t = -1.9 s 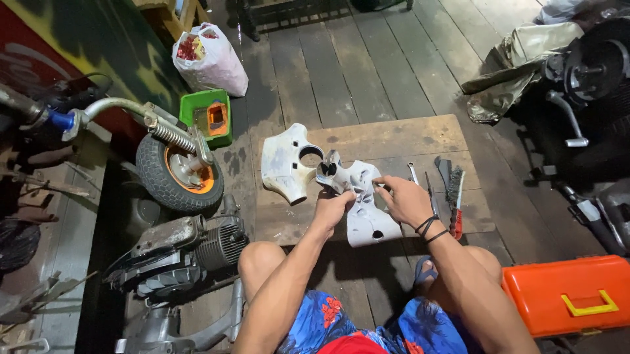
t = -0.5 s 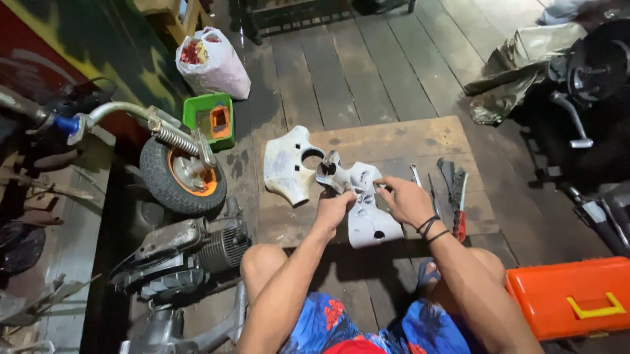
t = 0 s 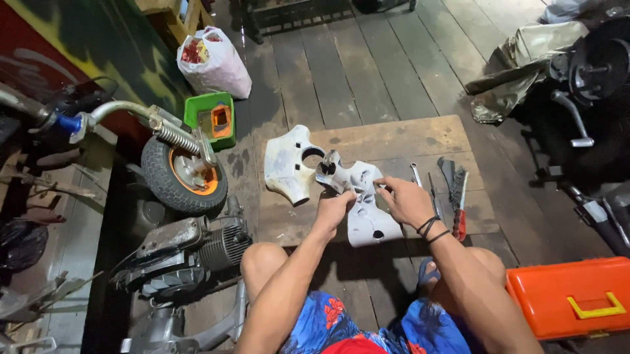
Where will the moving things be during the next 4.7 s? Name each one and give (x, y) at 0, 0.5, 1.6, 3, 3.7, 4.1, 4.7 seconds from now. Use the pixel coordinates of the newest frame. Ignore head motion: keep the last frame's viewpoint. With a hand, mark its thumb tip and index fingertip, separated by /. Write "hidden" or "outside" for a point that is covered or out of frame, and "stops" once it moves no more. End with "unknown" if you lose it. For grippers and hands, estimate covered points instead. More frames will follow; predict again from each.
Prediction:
light grey scooter handlebar housing: (361, 198) (361, 198) (360, 198) (359, 200) (346, 173) (350, 183) (350, 182)
small dark piece of sandpaper: (380, 186) (380, 186) (379, 186) (375, 187) (402, 165) (398, 171) (356, 184)
left hand: (352, 200)/(352, 204) (354, 200)/(353, 200) (355, 198)/(353, 201) (364, 186)/(359, 194) (332, 149)/(333, 156) (344, 151)/(345, 172) (352, 158)/(348, 181)
right hand: (382, 192)/(379, 184) (383, 191)/(380, 185) (384, 190)/(379, 185) (381, 191)/(377, 186) (405, 170)/(403, 162) (397, 176)/(398, 173) (365, 185)/(364, 184)

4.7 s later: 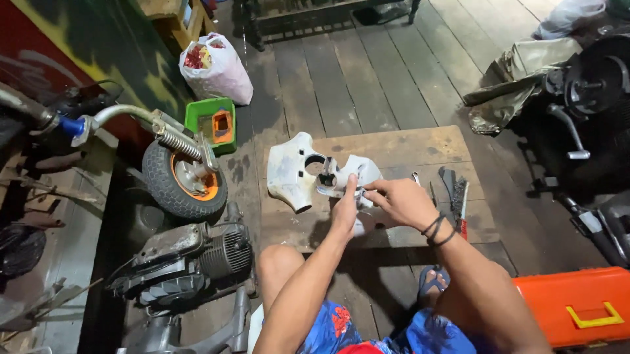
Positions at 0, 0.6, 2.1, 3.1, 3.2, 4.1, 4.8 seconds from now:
left hand: (359, 165)/(353, 188) (339, 159)/(344, 187) (359, 170)/(356, 184) (342, 176)/(348, 195) stops
right hand: (371, 192)/(370, 192) (373, 190)/(369, 181) (362, 186)/(360, 184) (357, 193)/(355, 191) stops

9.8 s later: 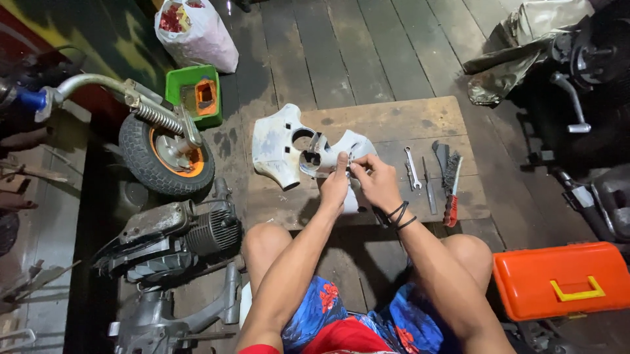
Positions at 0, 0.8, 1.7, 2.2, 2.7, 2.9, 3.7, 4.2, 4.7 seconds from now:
left hand: (345, 150)/(348, 171) (345, 151)/(348, 171) (344, 152)/(348, 171) (345, 152)/(348, 171) (343, 152)/(346, 170) (342, 150)/(344, 170) (341, 150)/(338, 171) (344, 145)/(347, 162) (328, 152)/(337, 170)

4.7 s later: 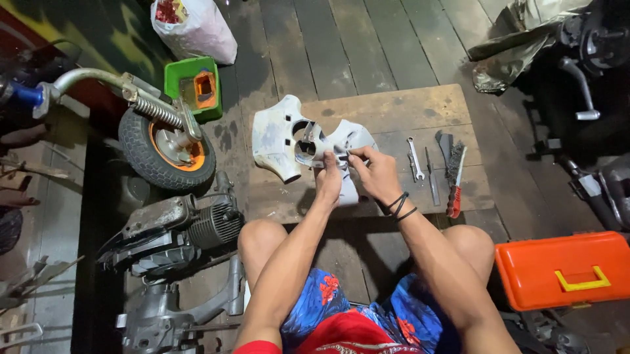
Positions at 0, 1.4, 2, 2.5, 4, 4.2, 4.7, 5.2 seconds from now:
small dark piece of sandpaper: (348, 154) (352, 157) (353, 154) (354, 154) (357, 161) (355, 164) (355, 158) (418, 109)
left hand: (331, 147)/(340, 165) (333, 151)/(336, 161) (338, 152)/(339, 163) (342, 153)/(343, 163) (346, 148)/(346, 162) (341, 152)/(345, 169) (341, 145)/(342, 161) (343, 146)/(339, 156)
right hand: (353, 158)/(352, 155) (355, 161)/(354, 157) (356, 157)/(356, 156) (357, 157)/(356, 157) (364, 162)/(363, 161) (363, 167)/(363, 167) (364, 162)/(361, 159) (446, 120)/(431, 116)

